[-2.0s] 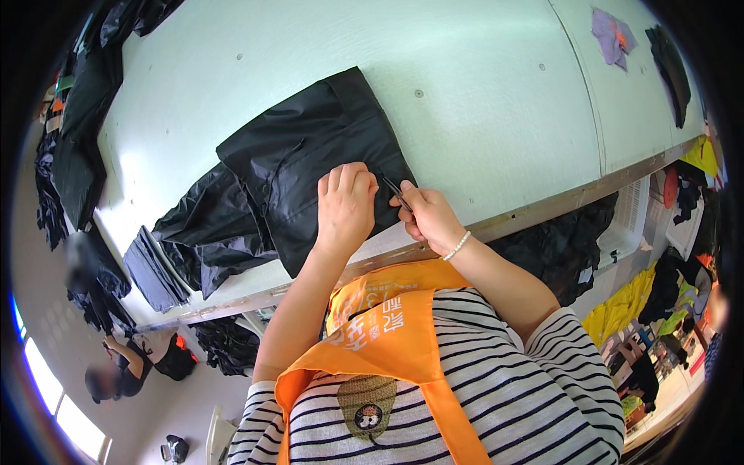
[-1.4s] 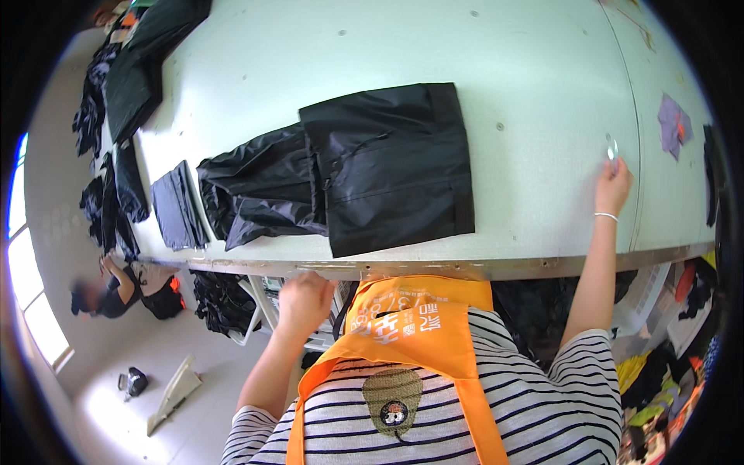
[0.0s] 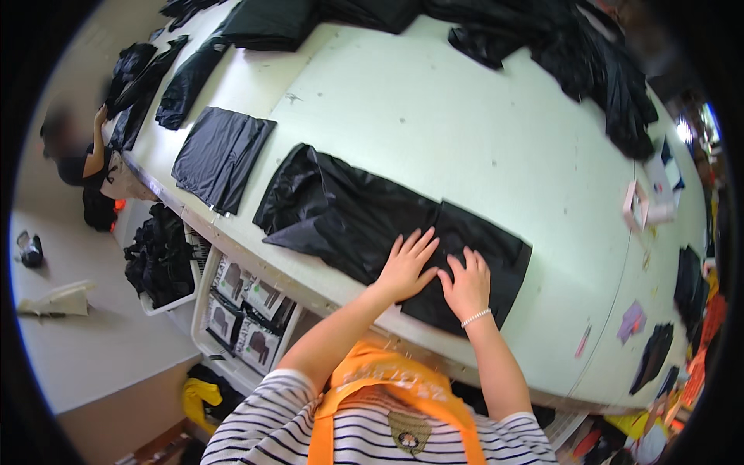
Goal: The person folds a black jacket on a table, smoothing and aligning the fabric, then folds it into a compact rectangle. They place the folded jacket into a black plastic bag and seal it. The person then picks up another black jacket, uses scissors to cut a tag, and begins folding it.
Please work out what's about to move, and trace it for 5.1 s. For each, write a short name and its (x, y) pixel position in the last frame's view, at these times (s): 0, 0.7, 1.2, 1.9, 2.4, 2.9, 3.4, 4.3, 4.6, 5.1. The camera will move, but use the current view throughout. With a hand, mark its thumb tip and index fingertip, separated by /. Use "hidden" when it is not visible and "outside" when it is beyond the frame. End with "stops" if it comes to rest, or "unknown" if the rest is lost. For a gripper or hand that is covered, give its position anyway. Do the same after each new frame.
black rain jacket: (389, 232) (346, 223) (346, 223) (346, 223) (346, 223) (348, 221) (462, 264) (456, 290) stops
folded black rain pants: hidden (267, 18) (261, 25) (351, 115) (467, 267) (472, 275) hidden hidden hidden hidden
left hand: (435, 272)/(436, 241) (257, 162)/(241, 146) (254, 167)/(240, 151) (291, 119)/(306, 116) (391, 280)/(392, 261) (278, 219)/(292, 213) (452, 333)/(460, 331) (430, 313)/(391, 263) (416, 328)/(396, 274) (412, 322)/(394, 287)
right hand: (443, 272)/(452, 257) (335, 48)/(335, 57) (309, 43)/(313, 44) (398, 183)/(412, 186) (504, 319)/(518, 306) (457, 298)/(468, 267) (490, 287)/(475, 280) (491, 322)/(510, 317) (469, 346)/(487, 338) (477, 306)/(515, 302)

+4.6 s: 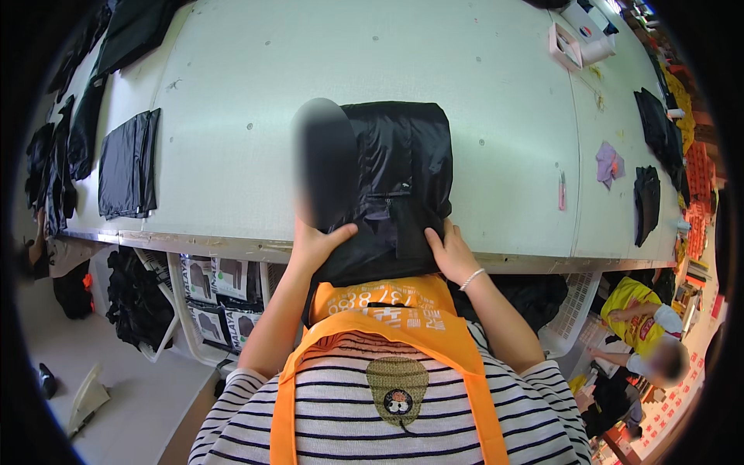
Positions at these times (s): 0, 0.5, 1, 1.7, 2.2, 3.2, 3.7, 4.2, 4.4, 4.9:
black rain jacket: (381, 186) (381, 180) (385, 178) (301, 123) (300, 136) (403, 259) (268, 249) (290, 218) (291, 213) (318, 282)
black packaging bag with printed front: (129, 164) (129, 164) (129, 164) (129, 164) (129, 168) (285, 148) (281, 128) (289, 131) (294, 127) (253, 164)
left hand: (354, 230)/(310, 184) (347, 226)/(316, 199) (356, 219)/(318, 196) (332, 203)/(325, 171) (150, 173)/(142, 166) (286, 194)/(287, 182) (286, 159)/(288, 156) (232, 199)/(236, 172) (243, 185)/(247, 197) (272, 279)/(264, 272)
right hand: (427, 229)/(447, 215) (410, 179)/(457, 162) (399, 199)/(456, 163) (285, 183)/(306, 136) (303, 184)/(301, 141) (385, 291)/(420, 260) (295, 320)/(287, 284) (291, 258)/(306, 234) (297, 252)/(313, 232) (290, 224)/(317, 214)

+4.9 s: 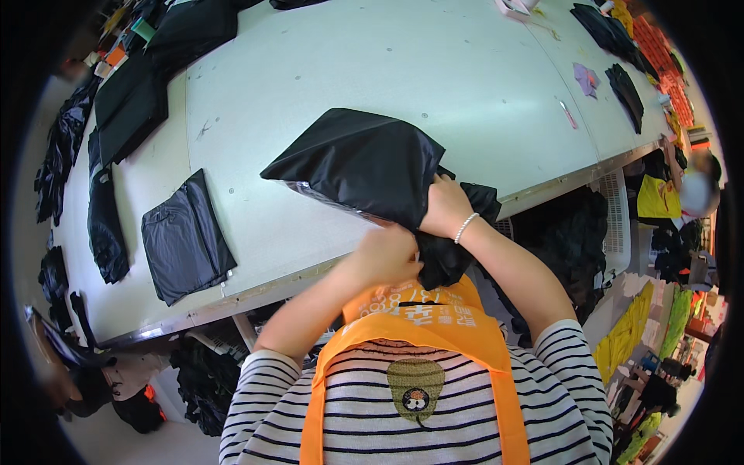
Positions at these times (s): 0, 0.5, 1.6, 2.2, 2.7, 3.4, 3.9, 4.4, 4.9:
black rain jacket: (448, 253) (424, 248) (360, 133) (414, 121) (434, 94) (450, 116) (457, 168) hidden hidden
black packaging bag with printed front: (363, 163) (365, 131) (366, 103) (390, 101) (396, 97) (404, 113) (404, 145) (399, 138) (398, 132)
left hand: (415, 262)/(404, 260) (458, 195)/(455, 191) (352, 194)/(361, 177) (393, 182)/(414, 118) (405, 143)/(444, 106) (420, 155)/(456, 141) (428, 208)/(456, 198) (429, 185)/(447, 171) (430, 156)/(444, 139)
right hand: (407, 211)/(424, 195) (406, 182)/(408, 174) (359, 212)/(358, 182) (398, 183)/(392, 174) (444, 159)/(452, 153) (454, 171)/(460, 167) (478, 199)/(491, 191) (441, 225)/(434, 217) (420, 215)/(420, 215)

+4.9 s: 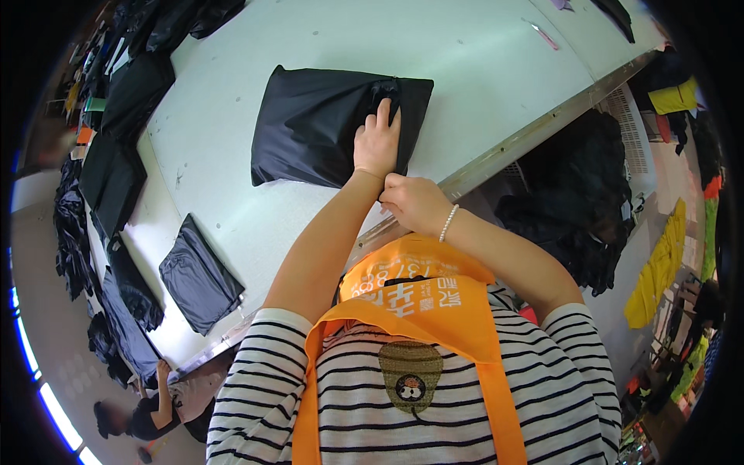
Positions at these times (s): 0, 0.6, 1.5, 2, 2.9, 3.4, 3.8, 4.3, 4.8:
black packaging bag with printed front: (335, 128) (345, 129) (355, 126) (366, 154) (373, 156) stops
left hand: (387, 133)/(398, 110) (410, 129)/(418, 107) (393, 142)/(378, 136) (366, 100)/(362, 95) (367, 90)/(362, 96) (395, 92)/(356, 94) stops
right hand: (386, 205)/(388, 205) (423, 154)/(429, 140) (424, 103)/(431, 104) (393, 96)/(393, 97) (375, 86)/(379, 85) (432, 139)/(440, 105) (433, 140)/(446, 115) (404, 112)/(404, 111) (462, 176)/(456, 172)

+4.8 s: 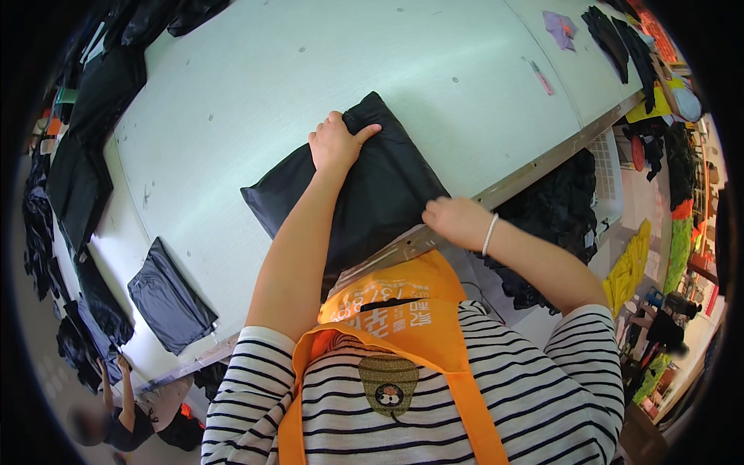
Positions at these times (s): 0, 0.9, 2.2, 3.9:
black packaging bag with printed front: (355, 192) (369, 207) (342, 379) hidden
left hand: (378, 129)/(338, 125) (332, 241)/(289, 247) (343, 378)/(347, 376) (434, 222)/(403, 189)
right hand: (439, 226)/(434, 221) (429, 180)/(438, 161) (336, 335)/(332, 326) (587, 224)/(588, 231)

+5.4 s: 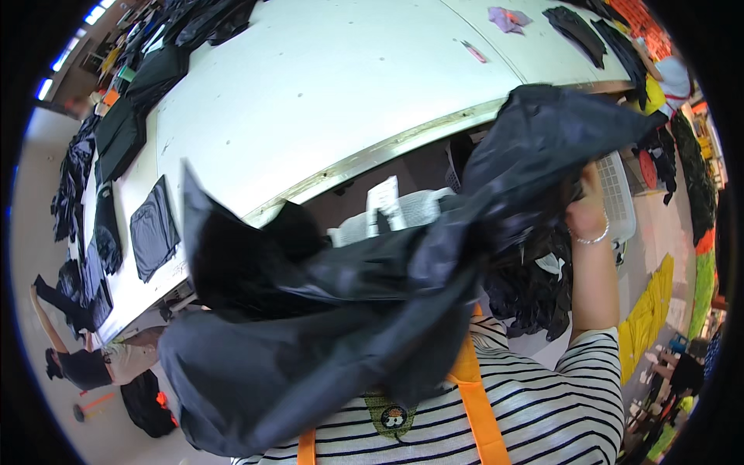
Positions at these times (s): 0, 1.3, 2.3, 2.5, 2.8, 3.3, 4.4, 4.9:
pink-handled thread snips: (474, 51) (474, 51) (470, 48) (469, 48) (468, 47) (447, 34) (373, 6) outside
black jacket with mesh lining: (389, 285) (425, 312) (346, 94) (354, 109) (339, 41) (354, 83) (350, 59) (350, 47)
left hand: (242, 317)/(231, 314) (179, 244)/(180, 246) (246, 97)/(237, 109) (244, 98)/(235, 105) (304, 40)/(300, 36) (378, 39)/(386, 48) (372, 28)/(378, 31) (363, 24)/(356, 20)
right hand: (544, 196)/(552, 140) (606, 255)/(617, 257) (368, 28)/(388, 32) (399, 18)/(408, 17) (473, 60)/(480, 51) (454, 52)/(458, 50) (380, 25)/(382, 23) (358, 14)/(357, 18)

